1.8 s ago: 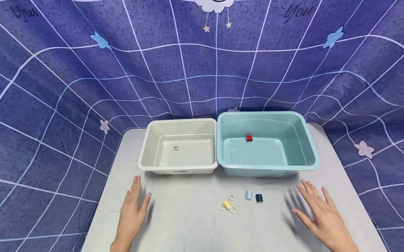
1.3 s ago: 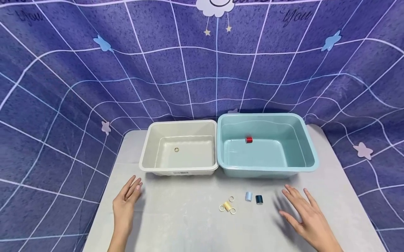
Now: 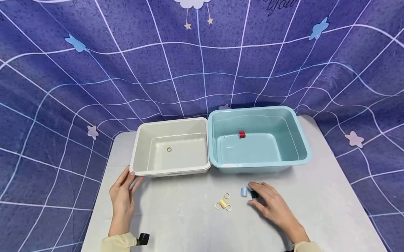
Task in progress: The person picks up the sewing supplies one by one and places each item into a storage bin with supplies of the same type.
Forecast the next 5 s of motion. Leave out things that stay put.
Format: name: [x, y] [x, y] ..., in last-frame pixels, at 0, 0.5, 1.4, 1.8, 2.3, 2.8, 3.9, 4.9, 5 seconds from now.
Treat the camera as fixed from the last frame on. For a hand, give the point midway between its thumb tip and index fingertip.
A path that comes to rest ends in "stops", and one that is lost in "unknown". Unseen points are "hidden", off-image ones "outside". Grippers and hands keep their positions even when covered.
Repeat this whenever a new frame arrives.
light blue thread spool: [244, 192] [244, 193] [244, 188] [241, 186] [233, 178] [235, 160] [245, 124] [245, 129] [246, 131]
right hand: [245, 195] [240, 193] [240, 189] [238, 187] [231, 179] [230, 161] [240, 126] [242, 130] [243, 132]

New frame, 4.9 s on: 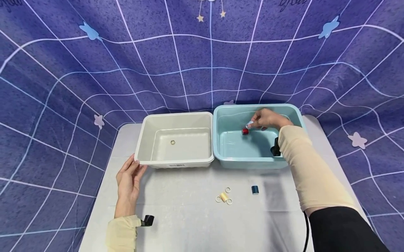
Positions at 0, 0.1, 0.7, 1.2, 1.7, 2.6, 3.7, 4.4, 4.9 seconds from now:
right hand: [246, 126] [248, 128] [248, 132] [250, 131] [250, 130] [248, 129] [245, 128] [251, 149] [254, 174]

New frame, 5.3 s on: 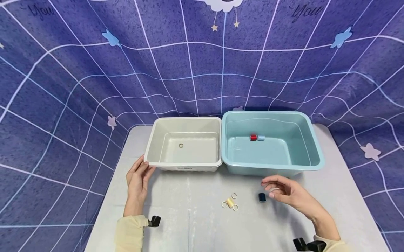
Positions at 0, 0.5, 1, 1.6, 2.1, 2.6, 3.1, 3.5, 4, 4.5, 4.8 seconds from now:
dark teal thread spool: [262, 197] [262, 197] [262, 197] [262, 197] [261, 196] [260, 191] [261, 187] [263, 186] [269, 178] [274, 160] [275, 151]
right hand: [263, 188] [260, 192] [258, 195] [257, 197] [256, 196] [257, 193] [257, 188] [260, 187] [266, 180] [271, 162] [272, 154]

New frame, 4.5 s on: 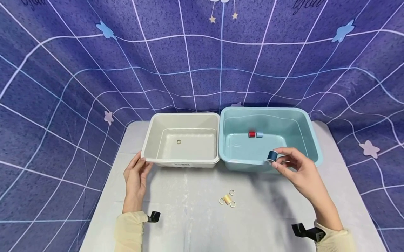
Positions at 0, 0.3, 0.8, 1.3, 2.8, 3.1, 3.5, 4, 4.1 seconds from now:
dark teal thread spool: [272, 157] [274, 148] [273, 133] [271, 125] [268, 135] stops
right hand: [269, 159] [270, 151] [269, 132] [266, 123] [263, 136] [263, 138] stops

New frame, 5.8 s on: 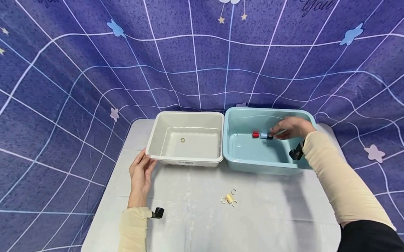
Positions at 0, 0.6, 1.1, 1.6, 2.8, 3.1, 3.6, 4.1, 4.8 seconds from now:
right hand: [265, 133] [258, 129] [252, 134] [252, 151] [242, 181] [237, 184] [235, 188] [232, 190] [229, 190]

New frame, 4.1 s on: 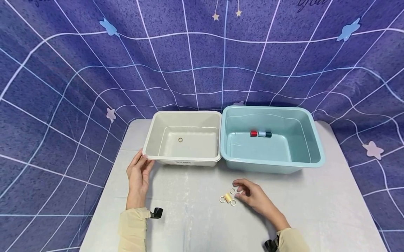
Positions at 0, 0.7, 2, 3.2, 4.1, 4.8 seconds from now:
small white ring: [232, 191] [232, 191] [231, 188] [195, 171] [179, 142] [176, 129]
right hand: [230, 189] [228, 190] [227, 188] [191, 171] [174, 143] [172, 131]

